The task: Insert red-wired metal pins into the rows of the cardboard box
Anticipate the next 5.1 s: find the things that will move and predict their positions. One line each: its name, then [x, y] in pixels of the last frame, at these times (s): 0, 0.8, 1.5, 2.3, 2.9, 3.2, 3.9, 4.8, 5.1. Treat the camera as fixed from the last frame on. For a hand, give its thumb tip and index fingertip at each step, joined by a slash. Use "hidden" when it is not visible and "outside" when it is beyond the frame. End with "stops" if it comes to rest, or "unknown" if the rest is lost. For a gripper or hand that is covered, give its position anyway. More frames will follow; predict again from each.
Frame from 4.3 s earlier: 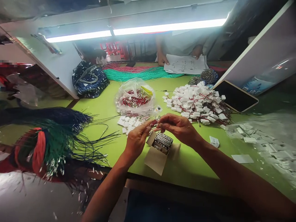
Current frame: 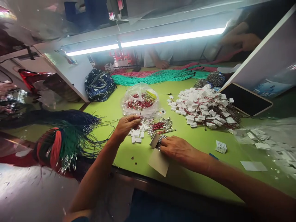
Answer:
short red wire with metal terminals: [141, 113] [150, 126] [145, 127] [147, 127] [148, 128] [147, 127] [144, 126] [140, 127] [140, 130]
left hand: [142, 119]/[142, 120] [156, 131]/[154, 130] [153, 131]/[151, 131] [157, 134]/[155, 135] [160, 136]/[157, 136] [160, 136]/[157, 136] [157, 133]/[153, 133] [152, 131]/[148, 130] [154, 131]/[149, 128]
right hand: [164, 147]/[164, 152] [160, 145]/[159, 147] [159, 144]/[159, 147] [163, 147]/[166, 151] [166, 146]/[165, 149] [168, 145]/[165, 148] [160, 128]/[157, 129] [157, 131]/[155, 130] [156, 134]/[153, 131]

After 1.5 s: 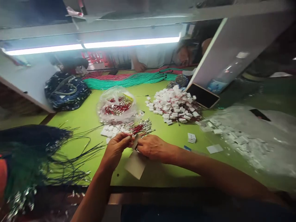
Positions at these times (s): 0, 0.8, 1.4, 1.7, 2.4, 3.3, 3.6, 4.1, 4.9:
short red wire with metal terminals: [124, 133] [127, 132] [128, 133] [127, 133] [123, 132] [118, 134] [118, 137] [119, 138] [128, 139]
left hand: [132, 136]/[131, 136] [137, 138]/[136, 139] [140, 139]/[138, 140] [140, 139]/[138, 140] [137, 137]/[134, 137] [132, 136]/[128, 135] [134, 136]/[129, 133] [134, 137]/[131, 135] [134, 138]/[134, 138]
right hand: [141, 148]/[141, 151] [145, 150]/[148, 154] [148, 148]/[148, 152] [149, 148]/[147, 151] [139, 132]/[136, 133] [136, 135]/[135, 135] [136, 138]/[133, 135] [136, 138]/[136, 138] [138, 140]/[138, 144]

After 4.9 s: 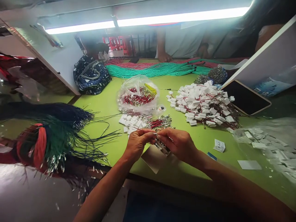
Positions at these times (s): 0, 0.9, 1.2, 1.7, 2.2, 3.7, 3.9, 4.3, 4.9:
short red wire with metal terminals: [148, 132] [150, 128] [163, 119] hidden hidden hidden hidden hidden hidden
short red wire with metal terminals: hidden hidden hidden hidden [141, 94] [148, 126] [147, 127] [148, 130] [149, 131]
left hand: [155, 133]/[154, 133] [155, 132]/[155, 128] [153, 140]/[155, 142] [142, 100]/[141, 101] [142, 96]/[141, 98] [149, 125]/[142, 123] [150, 127]/[146, 125] [153, 131]/[149, 129] [153, 133]/[149, 131]
right hand: [160, 136]/[158, 139] [163, 130]/[161, 130] [171, 118]/[168, 120] [162, 142]/[164, 148] [158, 144]/[158, 148] [157, 129]/[156, 129] [156, 130]/[155, 129] [158, 133]/[156, 135] [154, 133]/[157, 136]

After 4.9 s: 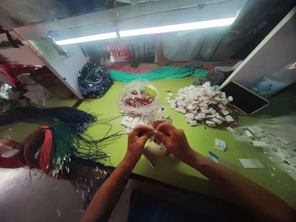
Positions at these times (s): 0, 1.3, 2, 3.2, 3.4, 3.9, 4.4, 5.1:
short red wire with metal terminals: hidden hidden [144, 122] [152, 126] [151, 126] [152, 125] [153, 128] [154, 129]
left hand: [153, 132]/[150, 130] [142, 102]/[143, 103] [150, 125]/[146, 123] [156, 126]/[154, 125] [154, 125]/[152, 125] [156, 126]/[153, 126] [157, 130]/[155, 129] [158, 131]/[154, 130]
right hand: [155, 132]/[158, 135] [163, 145]/[165, 151] unknown

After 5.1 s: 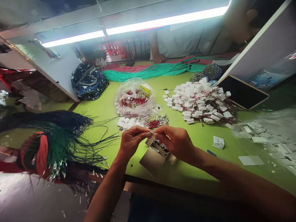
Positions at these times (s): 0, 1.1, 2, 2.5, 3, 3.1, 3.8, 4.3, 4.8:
short red wire with metal terminals: [148, 131] [158, 120] hidden hidden hidden hidden hidden hidden hidden
short red wire with metal terminals: hidden hidden hidden [123, 90] [128, 117] [128, 118] [129, 120] [135, 116] [133, 116]
left hand: [152, 133]/[148, 132] [138, 121]/[139, 121] unknown
right hand: [156, 133]/[154, 137] [166, 119]/[164, 120] [165, 150]/[165, 155] [166, 152]/[167, 157] [168, 153]/[171, 161] [168, 153]/[171, 161] [162, 144]/[161, 147] [155, 145]/[156, 148] [157, 140]/[152, 141]

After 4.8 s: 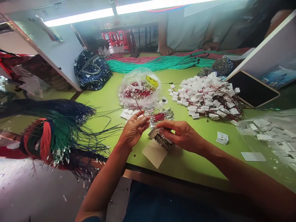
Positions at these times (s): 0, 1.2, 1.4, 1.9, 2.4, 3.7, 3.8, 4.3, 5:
short red wire with metal terminals: [138, 106] [138, 115] [137, 114] [136, 113] [135, 114] [133, 116] [133, 115] [133, 114] [135, 115]
left hand: [148, 118]/[144, 113] [150, 118]/[147, 116] [149, 117]/[146, 116] [147, 117]/[145, 116] [149, 119]/[148, 116] [149, 121]/[148, 119] [149, 121]/[149, 118] [143, 115]/[146, 116] [146, 117]/[149, 118]
right hand: [162, 131]/[157, 132] [153, 118]/[154, 119] [151, 119]/[152, 120] [152, 120]/[152, 123] [154, 121]/[153, 124] [152, 121]/[154, 125] [153, 122]/[154, 125] stops

